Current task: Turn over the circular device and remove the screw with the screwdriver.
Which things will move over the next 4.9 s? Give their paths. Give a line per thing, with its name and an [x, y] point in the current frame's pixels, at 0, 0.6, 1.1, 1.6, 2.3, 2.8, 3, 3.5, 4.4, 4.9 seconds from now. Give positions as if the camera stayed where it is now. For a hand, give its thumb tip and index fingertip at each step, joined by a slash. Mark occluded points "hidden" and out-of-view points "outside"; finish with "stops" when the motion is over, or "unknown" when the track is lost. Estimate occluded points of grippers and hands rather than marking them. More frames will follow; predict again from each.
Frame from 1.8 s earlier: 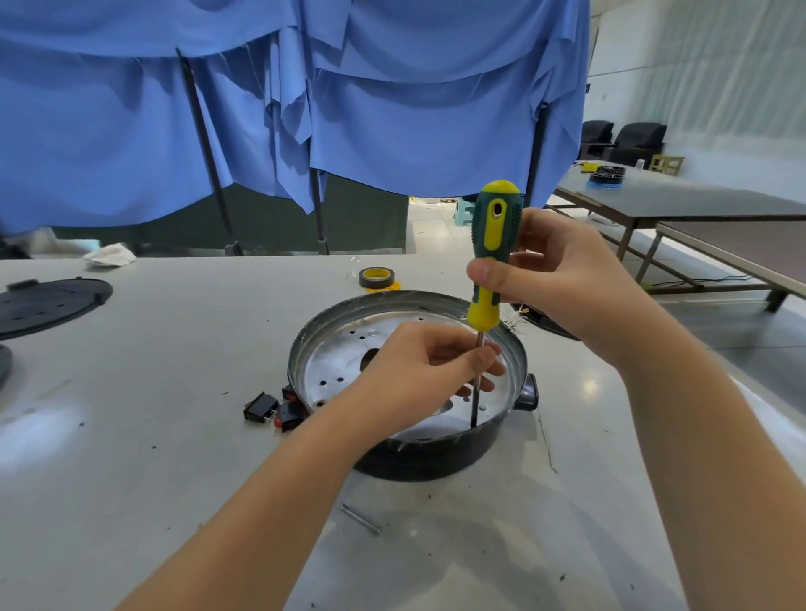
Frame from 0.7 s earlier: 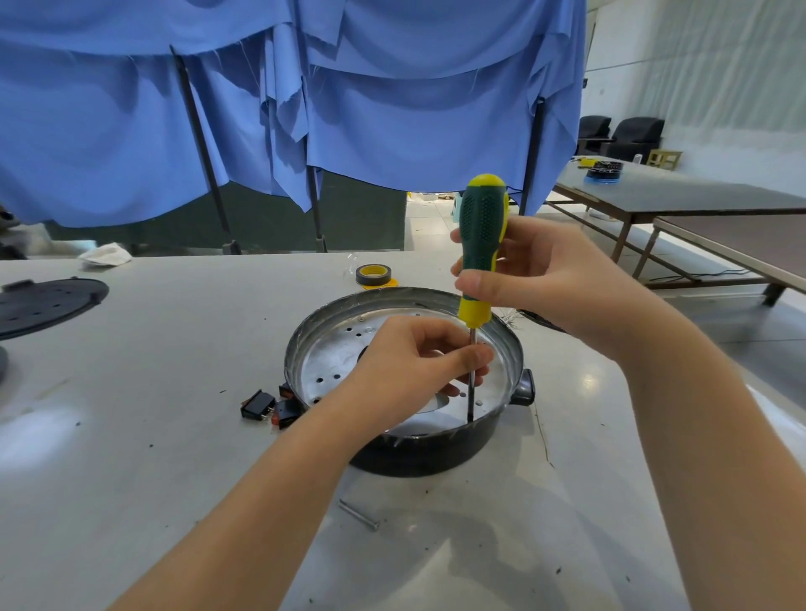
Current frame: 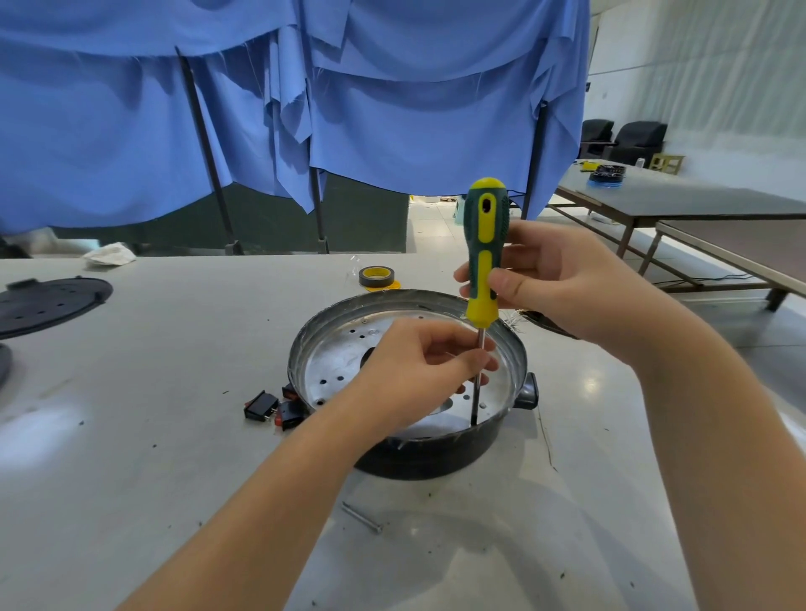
left hand: [484, 351]/[499, 349] [491, 357]/[494, 353] [493, 353]/[498, 346] [481, 345]/[497, 346] [497, 355]/[494, 350] [476, 347]/[496, 342] [479, 347]/[497, 347] [487, 351]/[491, 348] [492, 355]/[478, 353] [483, 355]/[498, 355]
right hand: [485, 280]/[463, 246] [470, 290]/[458, 250] [466, 292]/[462, 254] [452, 295]/[452, 253] [448, 295]/[452, 260] [473, 286]/[460, 245] [459, 289]/[460, 244] [474, 286]/[464, 240] [463, 295]/[457, 250] [465, 294]/[448, 253]

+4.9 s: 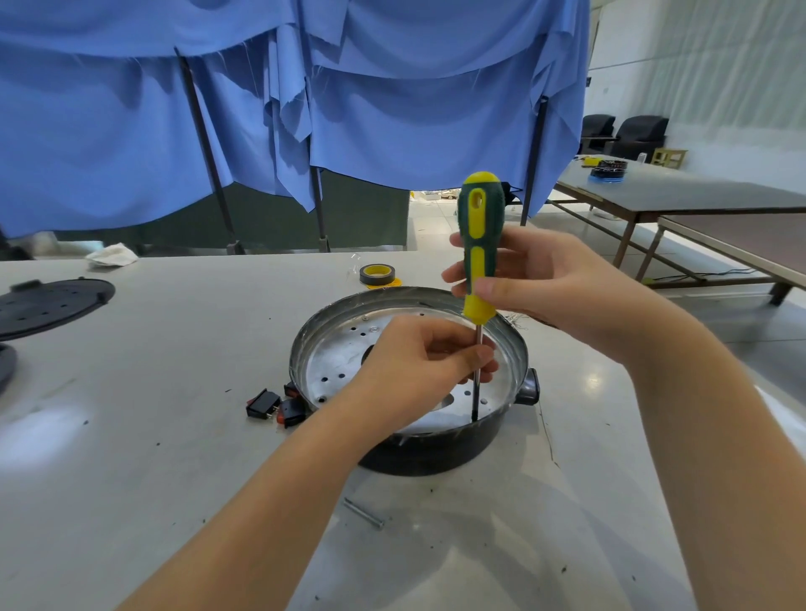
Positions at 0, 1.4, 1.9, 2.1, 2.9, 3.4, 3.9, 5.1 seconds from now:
left hand: [483, 351]/[498, 350] [501, 355]/[480, 355] [495, 365]/[501, 357] [503, 366]/[496, 356] [503, 357]/[489, 355] [499, 355]/[486, 356] [503, 357]/[494, 355] [490, 349]/[495, 350]
right hand: [465, 290]/[447, 250] [476, 303]/[448, 257] [460, 309]/[444, 272] [465, 311]/[454, 265] [461, 299]/[451, 262] [449, 305]/[439, 265] [450, 307]/[443, 263] [470, 308]/[445, 249]

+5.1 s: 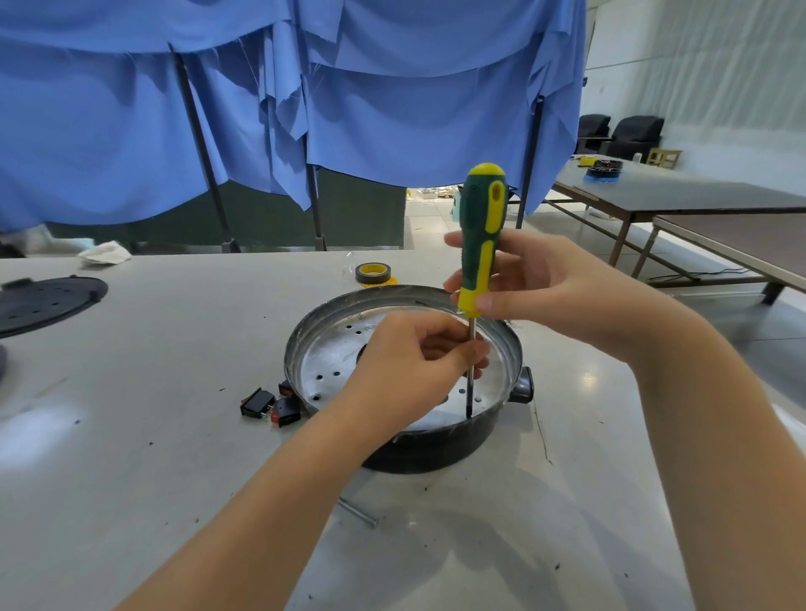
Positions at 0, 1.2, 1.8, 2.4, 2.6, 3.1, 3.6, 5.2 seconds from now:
green and yellow screwdriver: [477, 262] [505, 264] [474, 261] [501, 232] [507, 235] [495, 253] stops
left hand: [485, 348]/[490, 348] [489, 354]/[502, 345] [494, 356]/[485, 353] [479, 358]/[489, 355] [475, 372]/[475, 383] [471, 404]/[484, 407] [475, 404]/[481, 411] unknown
right hand: [465, 306]/[440, 248] [465, 313]/[456, 232] [466, 298]/[459, 247] [481, 260]/[482, 217] [485, 260]/[484, 218] [475, 277]/[473, 240] [470, 279]/[468, 244] [469, 283]/[467, 250]

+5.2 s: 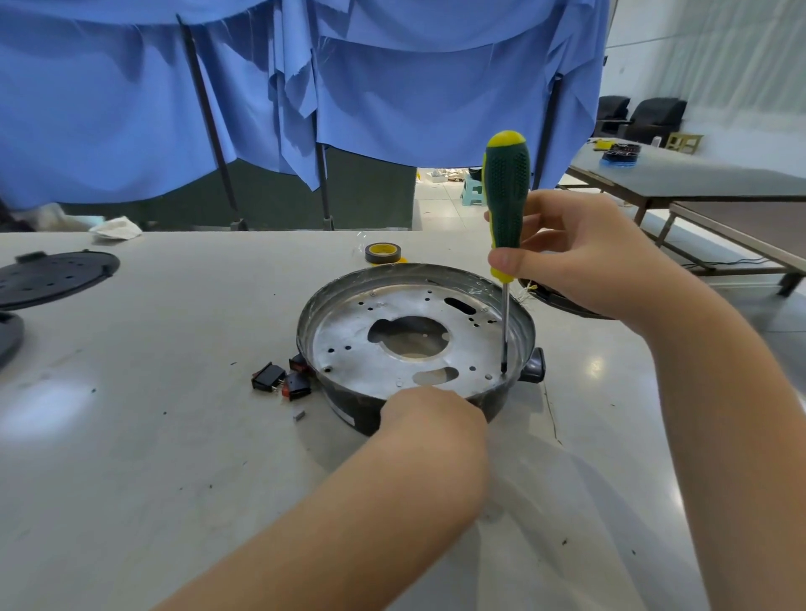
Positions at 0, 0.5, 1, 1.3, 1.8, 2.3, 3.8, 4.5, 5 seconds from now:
green and yellow screwdriver: [506, 229] [509, 229] [526, 206] [553, 204] [506, 290] [505, 332] [524, 310] [534, 302] [529, 277]
round black device with perforated metal plate: [416, 350] [416, 350] [416, 351] [414, 349] [404, 333] [416, 351] [416, 350] [428, 390] [450, 409]
right hand: [485, 259]/[484, 225] [485, 257]/[486, 225] [500, 224]/[505, 202] [530, 217]/[516, 206] [481, 338]/[478, 326] [497, 395]/[499, 376] [516, 341]/[535, 337] [511, 328]/[535, 330] [506, 300]/[531, 312]

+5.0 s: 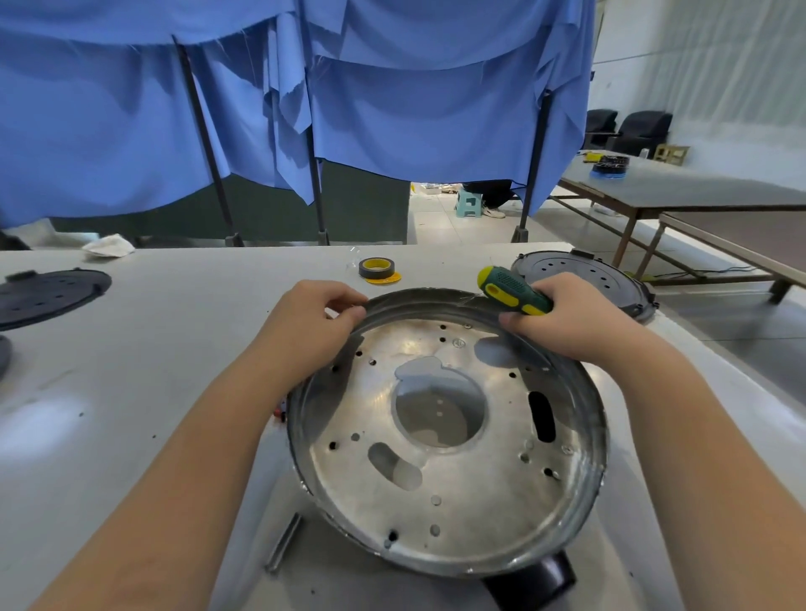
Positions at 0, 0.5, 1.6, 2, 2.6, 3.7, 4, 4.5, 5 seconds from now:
green and yellow screwdriver: [520, 294] [579, 271] [555, 302] [527, 268] [503, 252] [448, 283] [452, 278] [452, 291] [453, 294]
round black device with perforated metal plate: [445, 428] [482, 375] [440, 395] stops
left hand: [361, 304]/[371, 296] [378, 351]/[362, 357] [382, 365]/[381, 302] [409, 409]/[413, 347] [415, 422]/[407, 396] [446, 429]/[412, 427] [438, 420]/[410, 426] [455, 420]/[429, 422] [461, 429]/[433, 424]
right hand: [498, 317]/[523, 329] [562, 302]/[579, 307] [527, 332]/[566, 337] [474, 223]/[486, 265] [454, 207]/[468, 241] [415, 242]/[411, 260] [423, 239]/[418, 253] [419, 257]/[413, 275] [420, 258]/[419, 278]

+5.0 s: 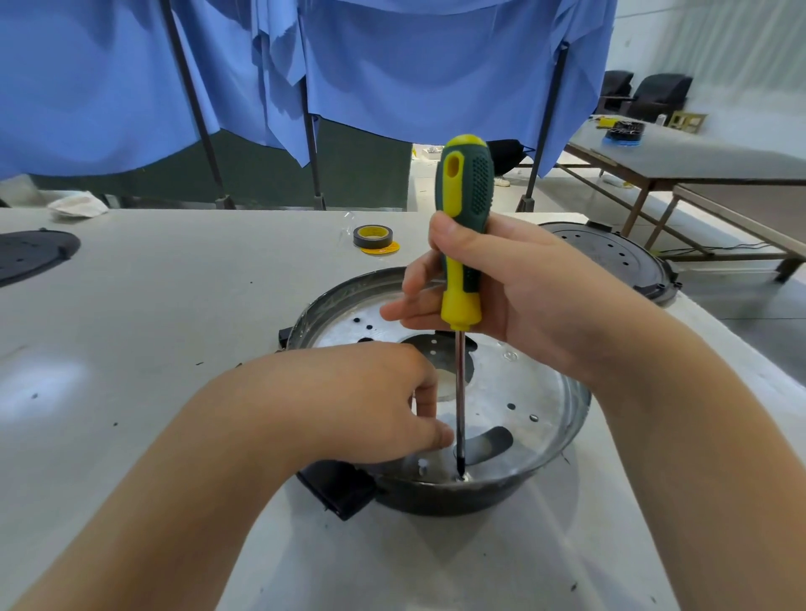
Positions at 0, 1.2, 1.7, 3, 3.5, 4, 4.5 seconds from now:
green and yellow screwdriver: [461, 271] [474, 270] [496, 272] [520, 277] [504, 275] [505, 276] [510, 272]
left hand: [463, 429]/[430, 420] [464, 380]/[487, 361] [481, 394]/[498, 405] [498, 412]/[496, 429] [489, 418]/[492, 428] [491, 423]/[491, 434] [497, 422]/[484, 433]
right hand: [422, 224]/[420, 250] [452, 312]/[431, 269] [464, 153]/[468, 169] [488, 116]/[494, 183] [455, 135]/[472, 152] [468, 94]/[453, 176] [493, 123]/[489, 177]

